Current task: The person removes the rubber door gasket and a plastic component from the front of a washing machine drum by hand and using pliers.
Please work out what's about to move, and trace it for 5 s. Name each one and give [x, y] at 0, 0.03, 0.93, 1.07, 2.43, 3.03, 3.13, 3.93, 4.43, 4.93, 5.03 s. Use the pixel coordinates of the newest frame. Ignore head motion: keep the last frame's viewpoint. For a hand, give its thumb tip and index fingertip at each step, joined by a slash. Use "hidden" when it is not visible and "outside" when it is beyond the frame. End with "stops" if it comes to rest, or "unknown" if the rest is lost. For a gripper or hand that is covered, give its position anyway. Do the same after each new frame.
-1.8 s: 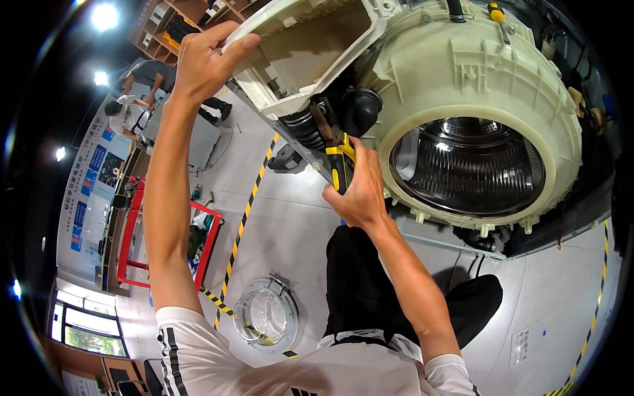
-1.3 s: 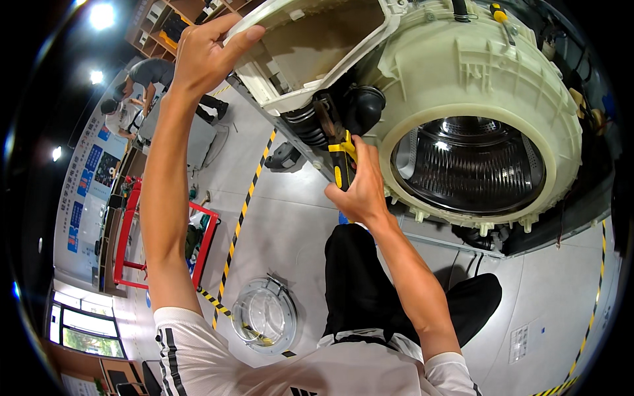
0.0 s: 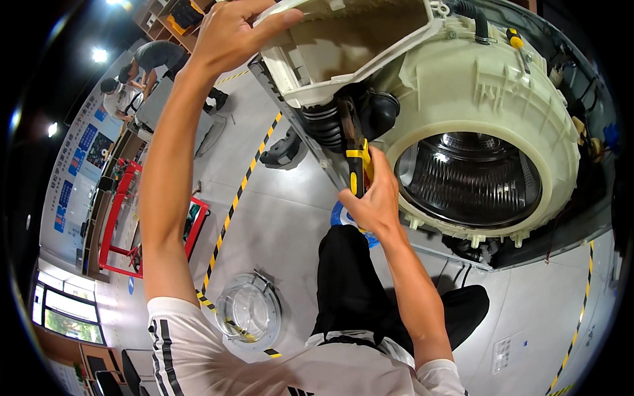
yellow and black pliers: [357, 155] [356, 156] [373, 160] [382, 159] [407, 169] [415, 186] [411, 182] [398, 243] [392, 271] [391, 280] [393, 283]
white plastic detergent dispenser housing: [345, 42] [344, 41] [366, 35] [370, 36] [372, 37] [370, 30] [366, 30] [369, 15] outside outside outside
black ribbed rubber hose: [345, 121] [344, 122] [354, 120] [356, 120] [350, 126] [357, 126] [352, 119] stops
left hand: [279, 15]/[272, 12] [278, 17]/[271, 12] [309, 14]/[283, 21] [315, 15]/[283, 24] [336, 12]/[276, 25] outside/[273, 8] outside/[277, 10] outside/[284, 0] outside outside outside
right hand: [348, 187]/[365, 147] [349, 188]/[365, 148] [364, 194]/[385, 151] [376, 195]/[392, 153] [409, 213]/[418, 176] [419, 220]/[431, 175] [416, 217]/[428, 175] [393, 270]/[404, 247] [386, 295]/[398, 274] [386, 302]/[400, 283] [385, 303]/[399, 285]

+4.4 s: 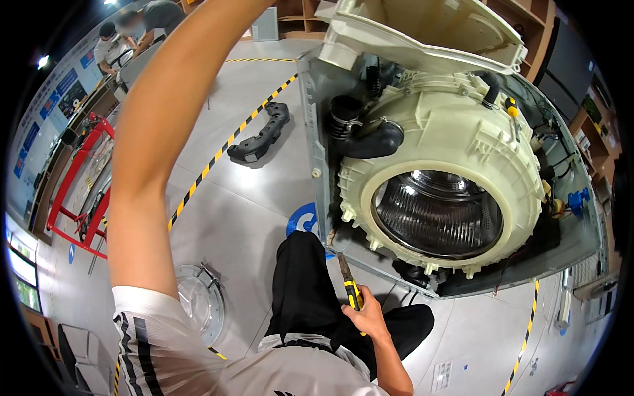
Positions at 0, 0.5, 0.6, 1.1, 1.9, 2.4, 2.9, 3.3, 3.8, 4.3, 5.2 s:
yellow and black pliers: [351, 285] [347, 294] [348, 297] [345, 300] [339, 303] [343, 305] [345, 318] [371, 377] [415, 352] [503, 276] [535, 185]
white plastic detergent dispenser housing: [421, 30] [429, 26] [427, 28] [424, 32] [417, 34] [425, 39] [427, 27] [427, 38] [422, 42] [421, 54] [427, 37]
left hand: outside outside outside outside outside outside [377, 6]/outside [367, 44]/[361, 20] [359, 49]/[360, 30] [353, 56]/[353, 30] [380, 66]/[367, 26]
right hand: [344, 307]/[355, 289] [341, 314]/[354, 297] [340, 315]/[353, 299] [337, 318]/[349, 304] [332, 322]/[344, 306] [332, 321]/[344, 309] [333, 337]/[351, 325] outside/[367, 391] [387, 386]/[399, 368] [497, 295]/[488, 297] [527, 187]/[523, 200]

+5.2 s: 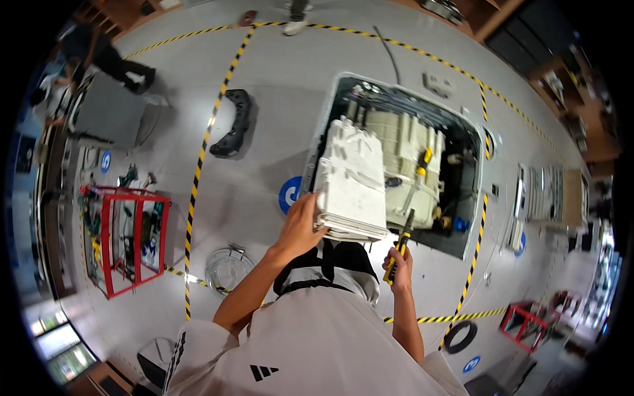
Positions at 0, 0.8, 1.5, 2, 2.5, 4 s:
yellow and black pliers: [401, 245] [396, 240] [397, 219] [376, 231] [379, 236] [362, 228]
white plastic detergent dispenser housing: [353, 180] [345, 183] [341, 180] [339, 178] [345, 182] [352, 182]
left hand: [324, 226]/[317, 192] [306, 219]/[300, 189] [293, 211]/[307, 176] [294, 210]/[305, 173] [302, 217]/[310, 180] [339, 219]/[339, 220]
right hand: [392, 250]/[394, 249] [387, 254]/[386, 243] [389, 229]/[388, 218] [370, 247]/[367, 230] [372, 243]/[371, 239] [355, 246]/[354, 233]

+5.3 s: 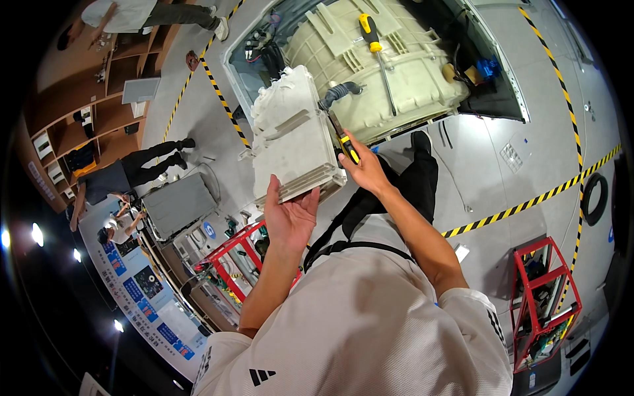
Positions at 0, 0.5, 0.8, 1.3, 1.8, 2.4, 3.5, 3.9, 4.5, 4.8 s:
right hand: [341, 158]/[346, 129] [340, 159]/[346, 127] [340, 159]/[351, 129] [343, 156]/[351, 137] [347, 158]/[352, 141] [350, 161]/[354, 146] [358, 158]/[361, 139] [352, 164]/[356, 149] stops

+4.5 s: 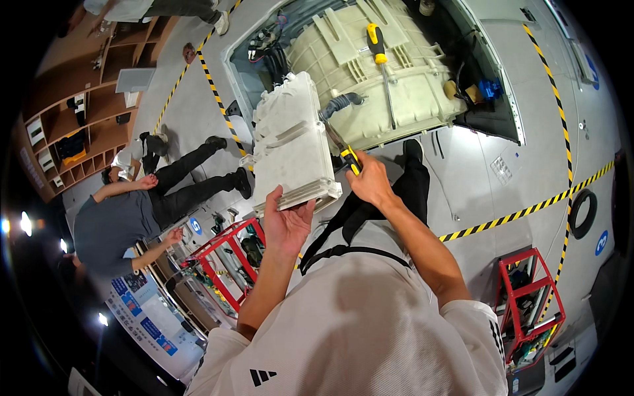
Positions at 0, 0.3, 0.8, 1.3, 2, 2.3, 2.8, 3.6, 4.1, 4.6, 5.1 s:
yellow and black pliers: [348, 154] [345, 155] [345, 154] [347, 154] [358, 156] [373, 161] [413, 156] [411, 104] [364, 37] [371, 50] [369, 48]
left hand: [278, 187]/[296, 182] [278, 188]/[298, 182] [279, 189]/[297, 183] [280, 190]/[297, 181] [290, 190]/[307, 184] [292, 190]/[309, 183] [296, 191]/[313, 183] [308, 192]/[329, 185] [309, 198]/[327, 192] [303, 202]/[322, 196] [300, 205]/[317, 199]
right hand: [350, 172]/[355, 158] [347, 173]/[351, 157] [345, 175]/[356, 148] [347, 175]/[355, 147] [361, 176]/[365, 145] [374, 182]/[374, 154] [407, 177]/[410, 155] [400, 116]/[402, 109] [356, 49]/[367, 31] [345, 46]/[370, 39] [380, 43]/[394, 28]

